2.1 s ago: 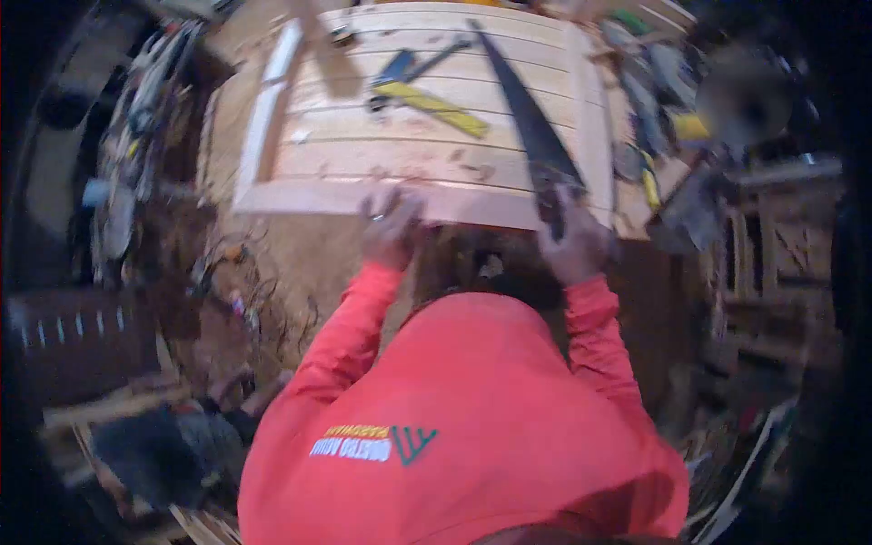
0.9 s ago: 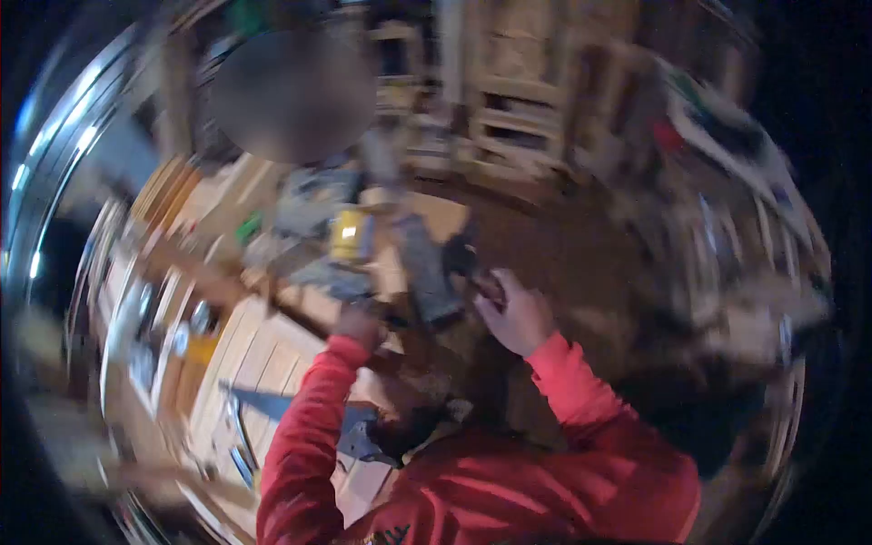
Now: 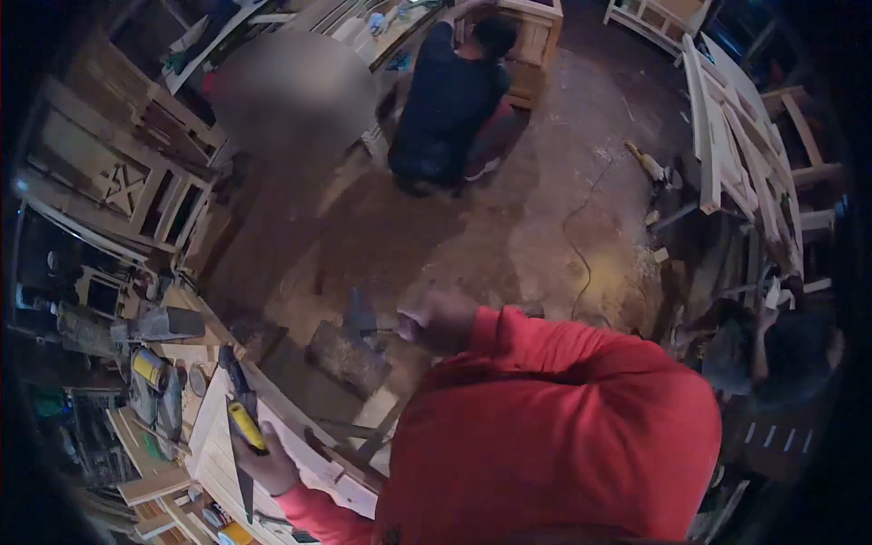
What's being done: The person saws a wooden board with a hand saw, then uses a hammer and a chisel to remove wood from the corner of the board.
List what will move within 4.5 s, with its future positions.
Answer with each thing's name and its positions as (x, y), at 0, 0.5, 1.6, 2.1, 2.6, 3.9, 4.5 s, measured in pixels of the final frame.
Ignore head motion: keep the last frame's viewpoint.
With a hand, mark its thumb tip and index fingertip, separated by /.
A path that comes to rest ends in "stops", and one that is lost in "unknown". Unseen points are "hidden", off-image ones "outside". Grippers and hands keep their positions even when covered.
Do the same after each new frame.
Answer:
claw hammer with wooden handle: (391, 324) (535, 354) (599, 486) (649, 463) (689, 413) (676, 431) (675, 432)
chisel with yellow and black handle: (252, 436) (420, 519) (438, 538) (439, 539) outside stops
left hand: (264, 424)/(234, 415) (427, 514)/(404, 518) (448, 528)/(419, 531) (446, 529)/(418, 531) (458, 532)/(432, 538) stops
right hand: (409, 331)/(410, 322) (552, 358)/(540, 346) (613, 486)/(607, 478) (658, 464)/(655, 455) (694, 419)/(693, 410) (682, 441)/(678, 425) (683, 436)/(680, 427)

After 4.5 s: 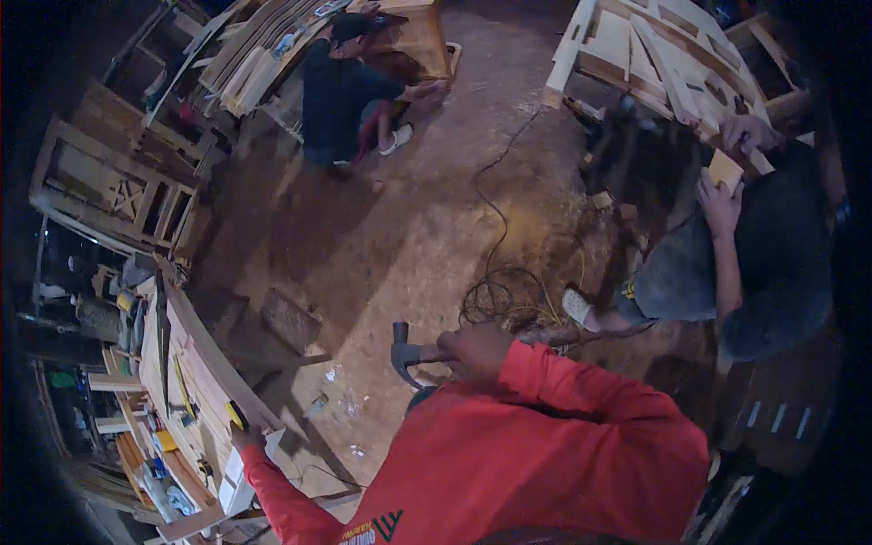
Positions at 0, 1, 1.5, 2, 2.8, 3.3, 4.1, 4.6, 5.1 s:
claw hammer with wooden handle: (432, 353) (316, 432) (325, 367) (362, 367) (357, 333) (345, 350) (327, 362) (390, 364) (352, 373)
chisel with yellow and black handle: (243, 425) (250, 421) (268, 431) (267, 392) (267, 393) (262, 395) (251, 402) (255, 405) (261, 396)
left hand: (253, 427)/(236, 418) (255, 429)/(244, 418) (279, 435)/(265, 407) (280, 382)/(267, 366) (275, 382)/(264, 364) (272, 387)/(259, 371) (259, 395)/(245, 378) (264, 406)/(248, 382) (271, 385)/(256, 368)
right hand: (453, 365)/(452, 352) (321, 442)/(318, 429) (332, 386)/(331, 370) (358, 379)/(362, 363) (350, 337)/(349, 329) (337, 351)/(336, 343) (322, 374)/(320, 358) (378, 363)/(385, 355) (342, 373)/(347, 360)

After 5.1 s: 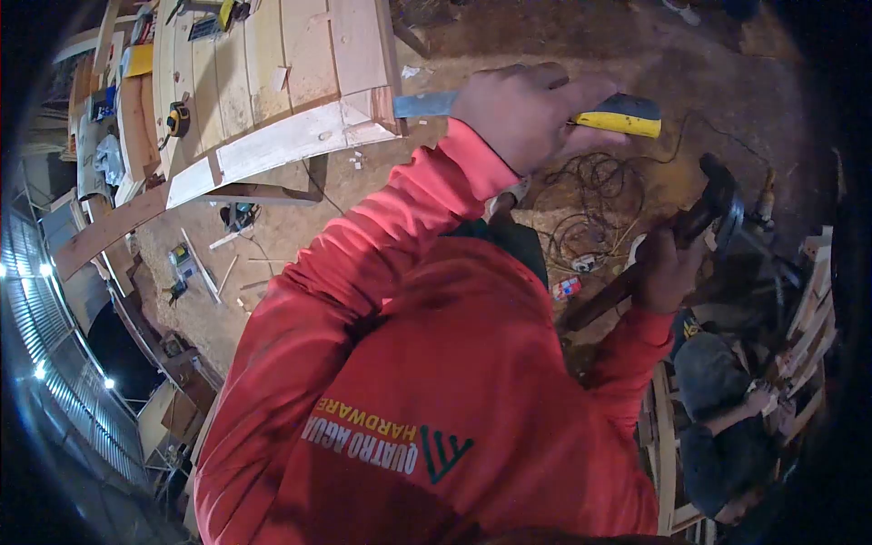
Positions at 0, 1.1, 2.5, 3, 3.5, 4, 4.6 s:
claw hammer with wooden handle: (668, 243) (684, 241) (720, 257) (711, 260) (702, 241) (618, 220) (691, 249)
chisel with yellow and black handle: (534, 110) (527, 95) (537, 109) (531, 114) (524, 110) (504, 111) (503, 109)
left hand: (610, 144)/(607, 84) (623, 149)/(627, 71) (595, 135)/(591, 78) (581, 139)/(591, 86) (586, 140)/(584, 83) (576, 143)/(574, 86) (569, 134)/(561, 83)
right hand: (659, 226)/(666, 214) (678, 217)/(680, 210) (750, 238)/(757, 231) (704, 233)/(719, 222) (694, 217)/(702, 207) (650, 223)/(655, 210) (671, 227)/(686, 210)

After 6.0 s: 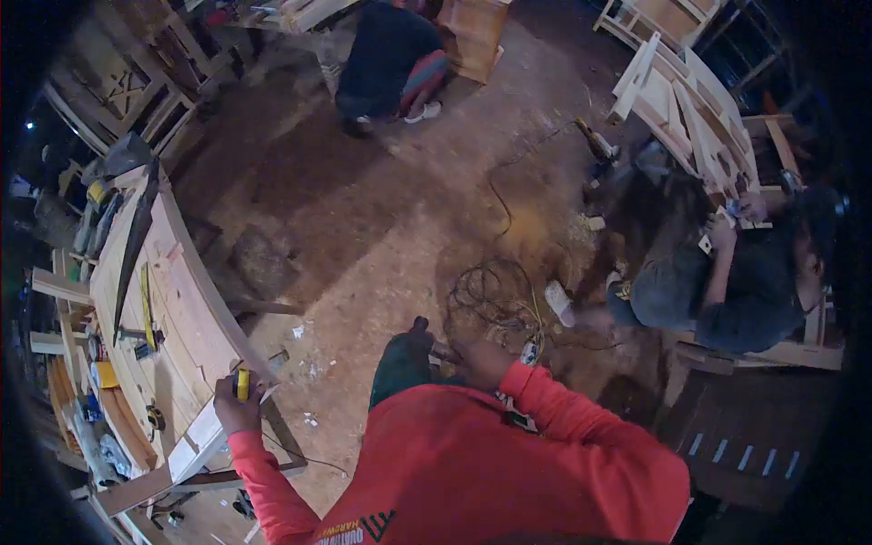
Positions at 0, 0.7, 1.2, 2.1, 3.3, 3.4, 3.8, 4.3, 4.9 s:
claw hammer with wooden handle: (447, 354) (401, 411) (401, 460) (403, 527) (470, 465) (450, 458) (448, 469) (420, 482) (387, 511)
chisel with yellow and black handle: (243, 392) (270, 432) (306, 474) (312, 448) (328, 398) (327, 397) (313, 399) (239, 424) (209, 384)
left hand: (261, 391)/(243, 379) (318, 451)/(313, 421) (323, 519)/(335, 511) (336, 496)/(345, 477) (352, 405)/(362, 398) (350, 404)/(361, 395) (332, 409)/(341, 400) (264, 430)/(253, 410) (231, 399)/(219, 375)
right hand: (456, 370)/(457, 353) (394, 424)/(406, 409) (343, 501)/(354, 491) (389, 517)/(406, 514) (456, 442)/(472, 435) (439, 436)/(451, 430) (434, 448)/(437, 439) (410, 469)/(419, 469) (376, 503)/(385, 504)

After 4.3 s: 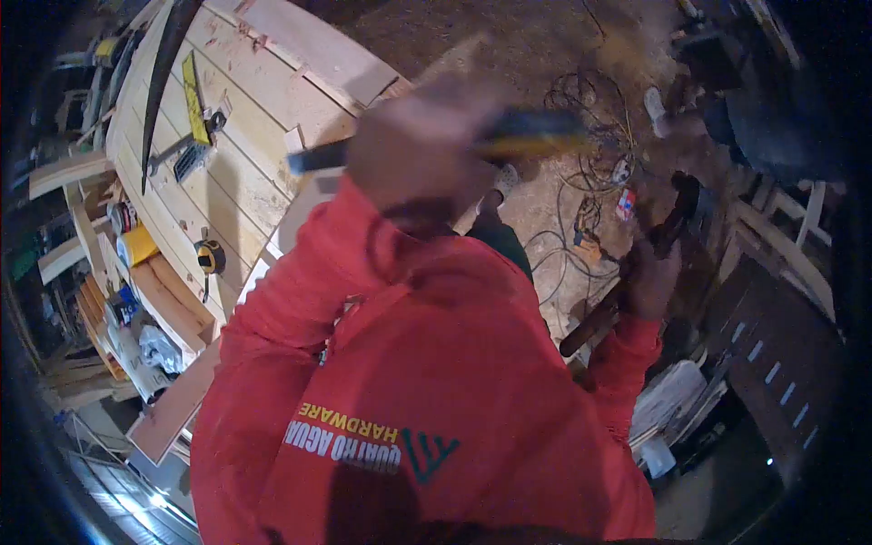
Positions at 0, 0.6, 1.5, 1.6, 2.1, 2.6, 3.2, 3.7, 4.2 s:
claw hammer with wooden handle: (651, 252) (598, 306) (585, 321) (570, 335) (538, 364) (531, 358) (526, 334) (522, 315) (527, 353)
chisel with yellow and black handle: (443, 143) (348, 103) (501, 227) (494, 225) (489, 223) (489, 216) (494, 210) (479, 187) (518, 228)
left hand: (502, 146)/(497, 97) (398, 122)/(370, 85) (528, 301)/(565, 276) (517, 297)/(555, 276) (507, 298)/(551, 266) (510, 290)/(549, 251) (514, 286)/(545, 243) (513, 266)/(530, 216) (541, 312)/(576, 271)
right hand: (640, 233)/(647, 234) (585, 295)/(595, 295) (571, 312)/(578, 310) (558, 325)/(566, 324) (547, 347)/(554, 348) (538, 325)/(558, 326) (572, 363)/(585, 361) (515, 299)/(530, 295) (552, 326)/(560, 331)

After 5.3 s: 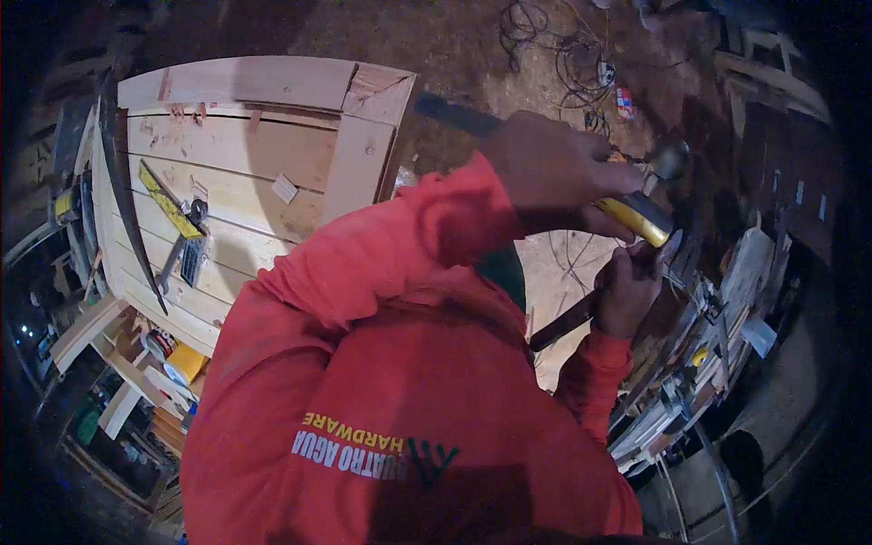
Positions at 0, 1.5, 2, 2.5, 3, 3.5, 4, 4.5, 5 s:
claw hammer with wooden handle: (616, 289) (606, 270) (628, 291) (672, 291) (586, 246) (592, 301) (601, 264) (690, 277) (617, 241)
chisel with yellow and black handle: (548, 165) (523, 164) (523, 159) (519, 154) (505, 153) (576, 196) (545, 142) (552, 131) (538, 124)
left hand: (613, 241)/(628, 185) (584, 223)/(585, 174) (580, 218)/(585, 167) (574, 212)/(573, 162) (562, 205)/(569, 164) (636, 290)/(672, 228) (609, 214)/(625, 150) (625, 194)/(624, 127) (603, 178)/(598, 129)
right hand: (620, 248)/(626, 249) (593, 260)/(609, 248) (623, 259)/(644, 256) (667, 266)/(678, 259) (565, 240)/(575, 235) (594, 262)/(598, 265) (585, 255)/(588, 262) (670, 248)/(688, 240) (624, 235)/(628, 226)

